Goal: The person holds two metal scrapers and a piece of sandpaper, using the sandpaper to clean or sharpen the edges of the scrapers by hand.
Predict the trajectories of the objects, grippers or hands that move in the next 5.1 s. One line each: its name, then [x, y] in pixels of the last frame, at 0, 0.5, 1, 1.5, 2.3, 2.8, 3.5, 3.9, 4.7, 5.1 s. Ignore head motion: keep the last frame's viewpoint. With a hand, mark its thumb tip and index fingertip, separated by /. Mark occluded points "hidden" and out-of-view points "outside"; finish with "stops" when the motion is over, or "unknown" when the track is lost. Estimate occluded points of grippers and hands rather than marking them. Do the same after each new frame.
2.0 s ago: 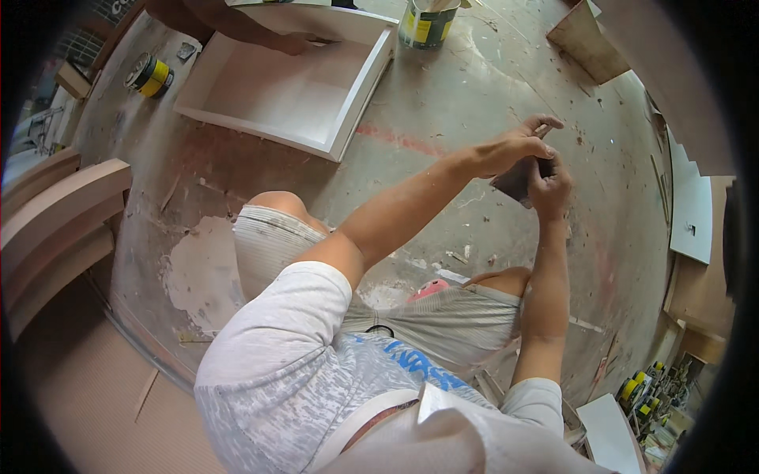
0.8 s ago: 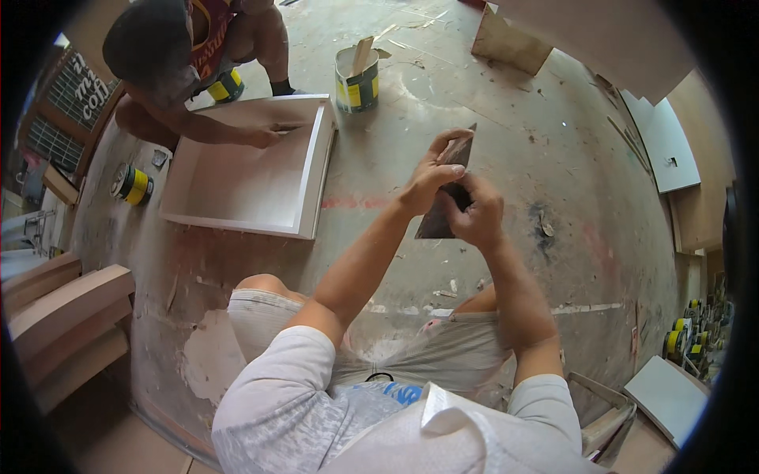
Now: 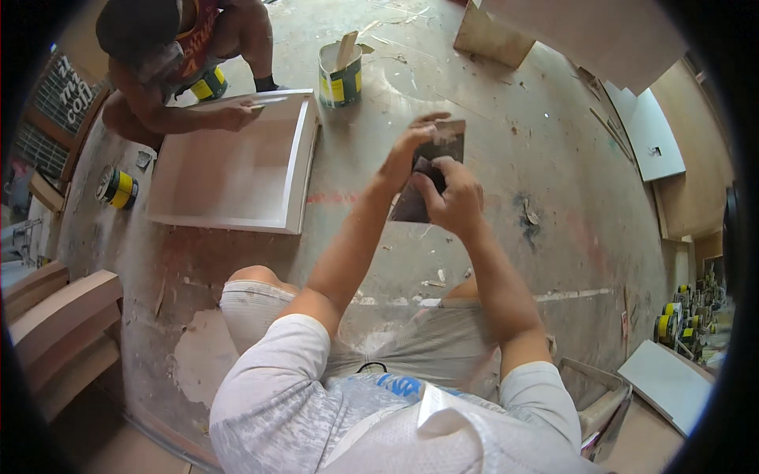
larger dark metal scraper: [441, 145] [432, 161] [434, 153] [427, 132] [423, 113] [431, 123] [439, 138] [433, 137] [443, 132] [433, 137]
dark metal scraper with putty-coated grip: [415, 199] [462, 180] [434, 186] [415, 207] [408, 208] [414, 219] [422, 225] [419, 223] [473, 152] [444, 195]
left hand: [429, 133]/[445, 116] [437, 137]/[460, 129] [438, 143]/[449, 123] [434, 141]/[436, 113] [427, 136]/[420, 93] [426, 142]/[424, 99] [423, 129]/[431, 105] [413, 122]/[422, 103] [446, 144]/[438, 136] [438, 140]/[431, 132]
right hand: [422, 175]/[435, 166] [462, 155]/[473, 152] [437, 163]/[447, 156] [415, 186]/[424, 178] [410, 187]/[422, 181] [413, 198]/[426, 190] [416, 208]/[426, 196] [416, 203]/[424, 190] [478, 142]/[482, 142] [455, 154]/[457, 144]

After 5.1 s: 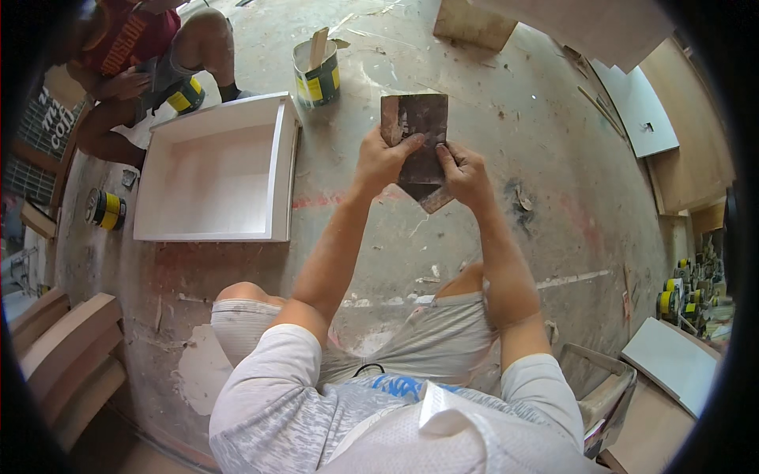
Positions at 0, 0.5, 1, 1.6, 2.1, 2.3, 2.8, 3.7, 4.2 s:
larger dark metal scraper: [415, 133] [403, 122] [414, 192] [390, 202] [401, 203] [394, 199] [407, 206] [388, 230] [382, 229]
dark metal scraper with putty-coated grip: [431, 193] [432, 184] [448, 140] [455, 176] [460, 179] [455, 172] [462, 177] [451, 198] [445, 195]
left hand: [420, 136]/[413, 128] [381, 112]/[381, 108] [427, 131]/[430, 134] [442, 160]/[449, 155] [450, 163]/[454, 159] [444, 157]/[448, 152] [447, 165]/[453, 156] [437, 193]/[444, 181] [433, 188]/[433, 180]
right hand: [439, 150]/[441, 138] [436, 157]/[435, 151] [474, 131]/[465, 132] [479, 145]/[452, 140] [471, 134]/[446, 141] [466, 137]/[446, 133] [477, 149]/[456, 140] [477, 172]/[461, 174] [468, 167]/[462, 173]

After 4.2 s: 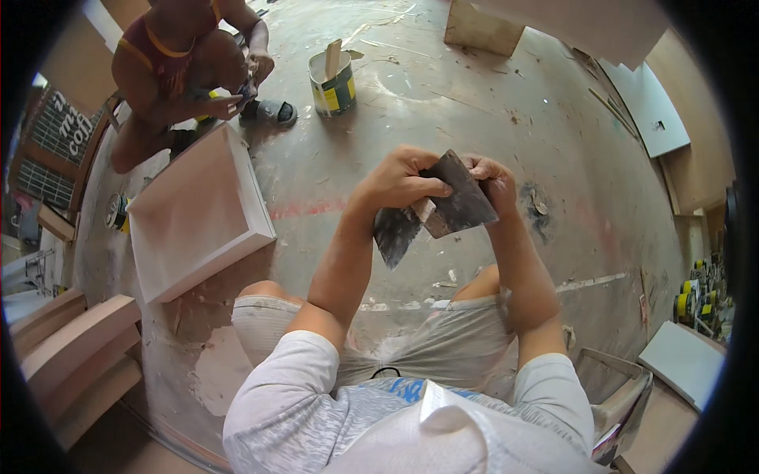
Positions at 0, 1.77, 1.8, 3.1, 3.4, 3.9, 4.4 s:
larger dark metal scraper: [397, 230] [386, 225] [386, 224] [400, 202] [399, 194] [426, 198] [415, 212]
dark metal scraper with putty-coated grip: [457, 197] [436, 189] [436, 188] [448, 169] [434, 148] [461, 169] [467, 185]
left hand: [445, 190]/[445, 183] [421, 181]/[432, 170] [422, 181]/[433, 169] [428, 146]/[444, 139] [421, 139]/[434, 131] [442, 136]/[450, 141] [449, 147]/[457, 152]
right hand: [477, 169]/[472, 175] [461, 169]/[450, 171] [460, 168]/[449, 170] [469, 171]/[445, 130] [468, 151]/[460, 127] [496, 142]/[472, 121] [494, 135]/[471, 134]

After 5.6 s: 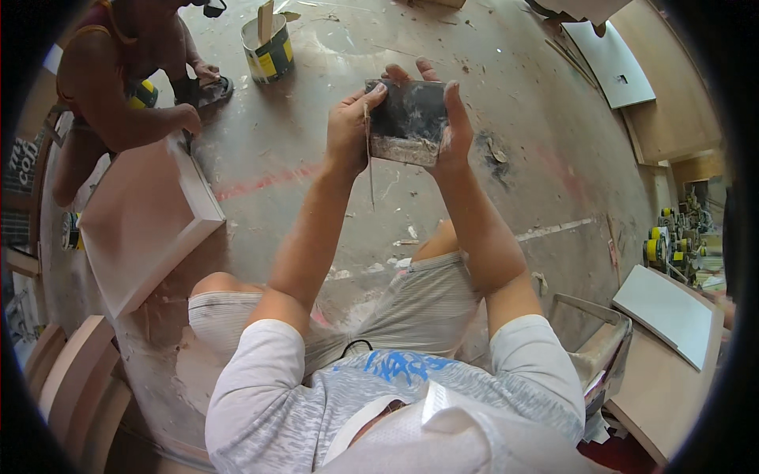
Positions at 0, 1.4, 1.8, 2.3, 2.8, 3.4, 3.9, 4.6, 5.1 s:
larger dark metal scraper: [369, 156] [369, 162] [372, 162] [374, 163] [377, 170] [384, 174] [389, 177] [373, 167] [373, 168]
dark metal scraper with putty-coated grip: [407, 122] [406, 123] [400, 117] [407, 120] [411, 132] [409, 133] [410, 139] [409, 128] [405, 128]
left hand: [381, 86]/[394, 89] [377, 90]/[393, 95] [372, 88]/[388, 93] [372, 87]/[389, 92] [387, 97]/[402, 102] [384, 99]/[398, 105] [387, 103]/[400, 112] [382, 94]/[394, 100] [373, 89]/[383, 98]
right hand: [461, 84]/[417, 62] [408, 109]/[418, 59] [410, 98]/[432, 63] [408, 98]/[429, 58] [437, 89]/[432, 56] [438, 82]/[443, 69] [434, 87]/[450, 67] [443, 82]/[436, 65] [440, 80]/[438, 67]

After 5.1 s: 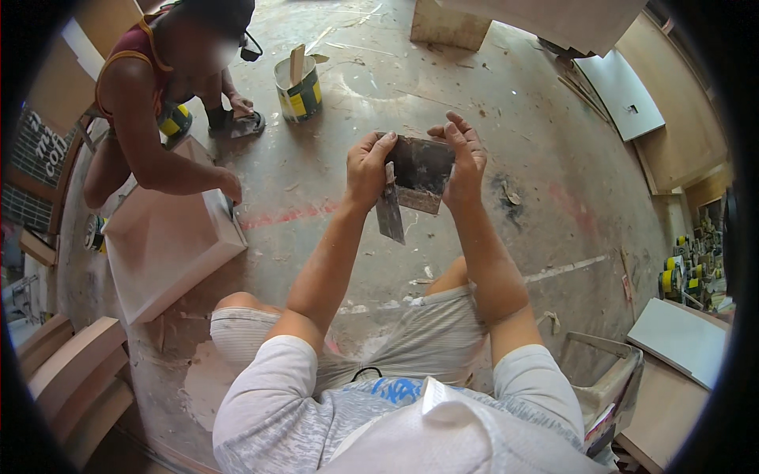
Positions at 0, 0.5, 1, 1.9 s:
larger dark metal scraper: [390, 207] [388, 201] [342, 149] [374, 138]
dark metal scraper with putty-coated grip: [420, 172] [418, 172] [415, 138] [415, 156]
left hand: [392, 135]/[401, 144] [382, 130]/[396, 145] [297, 114]/[319, 111] [333, 110]/[340, 101]
right hand: [451, 127]/[450, 115] [443, 130]/[439, 118] [428, 131]/[424, 125] [411, 147]/[409, 136]

